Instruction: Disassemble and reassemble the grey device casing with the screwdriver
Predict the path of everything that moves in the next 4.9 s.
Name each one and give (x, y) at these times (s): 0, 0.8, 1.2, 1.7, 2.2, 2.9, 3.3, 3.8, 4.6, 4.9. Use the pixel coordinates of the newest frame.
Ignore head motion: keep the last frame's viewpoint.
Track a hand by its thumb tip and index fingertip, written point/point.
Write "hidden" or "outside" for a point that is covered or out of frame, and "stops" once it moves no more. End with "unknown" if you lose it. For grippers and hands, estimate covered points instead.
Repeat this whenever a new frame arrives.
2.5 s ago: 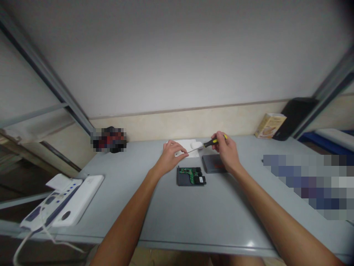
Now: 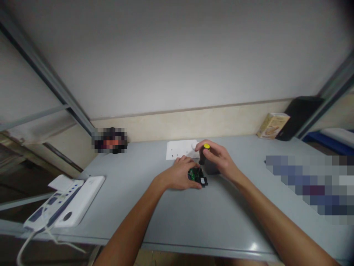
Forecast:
black and yellow screwdriver: (204, 155) (205, 153) (209, 154) (210, 154) (209, 151) (208, 155) (206, 152) (205, 154) (206, 152) (207, 149)
right hand: (203, 150)/(198, 151) (207, 144)/(206, 146) (208, 144)/(210, 147) (210, 141)/(208, 146) (215, 137)/(206, 143) (209, 145)/(211, 147) (211, 141)/(207, 144) (209, 145)/(207, 145) (212, 139)/(204, 142) (211, 139)/(205, 143)

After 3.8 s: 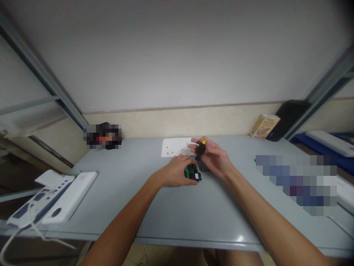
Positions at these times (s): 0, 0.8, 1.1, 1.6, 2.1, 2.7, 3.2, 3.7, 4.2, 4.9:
black and yellow screwdriver: (200, 151) (201, 149) (202, 147) (200, 147) (200, 151) (205, 149) (203, 146) (201, 148) (198, 142) (200, 141)
left hand: (197, 186)/(197, 168) (198, 186)/(196, 169) (198, 185)/(197, 168) (198, 186)/(196, 168) (198, 186)/(197, 168) (199, 185)/(199, 168) (200, 184)/(199, 168) (200, 184)/(199, 167) (177, 148)/(179, 146) (179, 150)/(180, 150)
right hand: (204, 142)/(202, 142) (207, 136)/(200, 139) (206, 137)/(200, 141) (206, 135)/(197, 139) (204, 141)/(201, 142) (207, 136)/(204, 142) (209, 134)/(200, 138) (202, 138)/(196, 143) (204, 137)/(199, 138) (209, 133)/(202, 137)

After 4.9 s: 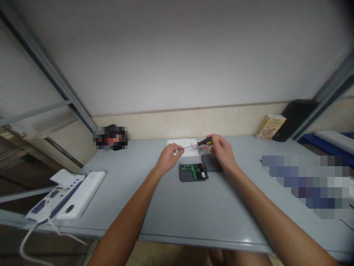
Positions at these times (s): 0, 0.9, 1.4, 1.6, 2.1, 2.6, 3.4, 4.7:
black and yellow screwdriver: (205, 141) (206, 146) (203, 149) (202, 149) (201, 150) (194, 153) (189, 148) (194, 148)
left hand: (183, 150)/(185, 151) (181, 157)/(186, 156) (183, 162)/(186, 166) (183, 162)/(186, 166) (184, 163)/(187, 166) (184, 164)/(187, 167) (184, 164)/(184, 169) (185, 163)/(186, 166)
right hand: (213, 134)/(206, 137) (210, 135)/(207, 142) (205, 139)/(203, 146) (205, 139)/(203, 146) (203, 140)/(202, 147) (193, 146)/(192, 149) (183, 142)/(182, 142) (194, 135)/(191, 139)

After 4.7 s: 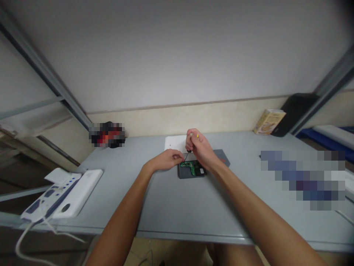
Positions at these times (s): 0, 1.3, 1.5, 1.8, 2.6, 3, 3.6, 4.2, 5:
black and yellow screwdriver: (192, 144) (189, 142) (189, 146) (189, 146) (186, 146) (187, 146) (192, 145) (228, 142) (213, 162)
grey casing cover with red lettering: (222, 157) (222, 157) (222, 157) (222, 157) (222, 157) (222, 157) (222, 157) (222, 157) (202, 166)
left hand: (184, 160)/(185, 163) (183, 160)/(184, 163) (183, 160)/(184, 163) (183, 160)/(184, 163) (183, 160)/(184, 164) (183, 160)/(184, 163) (182, 160)/(185, 164) (182, 159)/(186, 163) (191, 179)/(191, 159)
right hand: (192, 131)/(189, 135) (194, 129)/(188, 134) (188, 137)/(190, 138) (189, 134)/(187, 139) (187, 136)/(183, 140) (188, 133)/(185, 139) (188, 135)/(192, 139) (212, 147)/(210, 143) (209, 174)/(199, 161)

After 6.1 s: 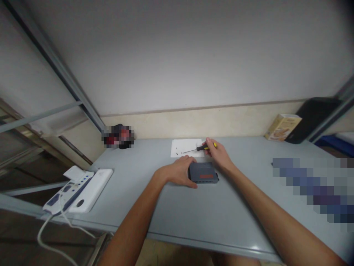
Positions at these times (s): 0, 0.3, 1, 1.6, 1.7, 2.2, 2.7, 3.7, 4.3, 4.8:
black and yellow screwdriver: (202, 148) (201, 148) (205, 145) (207, 144) (208, 143) (210, 142) (228, 136) (239, 139) (229, 139) (230, 137)
grey casing base with green circuit board: (203, 180) (203, 181) (203, 181) (203, 181) (203, 181) (203, 181) (203, 182) (204, 164) (207, 164) (208, 164)
grey casing cover with red lettering: (203, 172) (203, 172) (203, 172) (203, 172) (203, 172) (203, 172) (203, 172) (202, 158) (206, 158) (206, 156)
left hand: (196, 190)/(198, 167) (188, 158)/(186, 156) (183, 151)/(184, 151) (185, 148)/(185, 150) (185, 147)/(184, 149) (188, 146)/(186, 148) (198, 183)/(201, 160) (203, 162)/(203, 153) (205, 164)/(213, 158) (204, 164)/(213, 157)
right hand: (206, 138)/(202, 146) (203, 140)/(199, 147) (210, 135)/(204, 143) (212, 133)/(206, 141) (213, 133)/(207, 140) (216, 131)/(211, 138) (240, 123)/(230, 131) (250, 122)/(242, 133) (231, 126)/(223, 124) (227, 127)/(232, 126)

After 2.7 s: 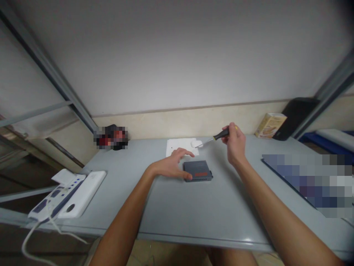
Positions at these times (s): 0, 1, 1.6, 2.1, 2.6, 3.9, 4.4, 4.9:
black and yellow screwdriver: (221, 134) (230, 137) (221, 136) (222, 135) (209, 134) (191, 145) (193, 145) (194, 143)
grey casing base with green circuit board: (198, 180) (199, 163) (201, 163) (202, 162) (203, 162) (193, 164) stops
grey casing cover with red lettering: (197, 170) (197, 156) (200, 156) (201, 155) (200, 155) (193, 156) stops
left hand: (193, 181)/(196, 158) (197, 161)/(198, 152) (199, 162)/(206, 156) (198, 162)/(207, 156) (201, 164)/(208, 156) (171, 148)/(173, 147) stops
right hand: (232, 122)/(223, 129) (240, 120)/(234, 131) (223, 125)/(216, 122) (219, 125)/(224, 125) (215, 129)/(213, 130) (195, 142)/(194, 142) (196, 142)/(195, 142) (198, 140)/(197, 140)

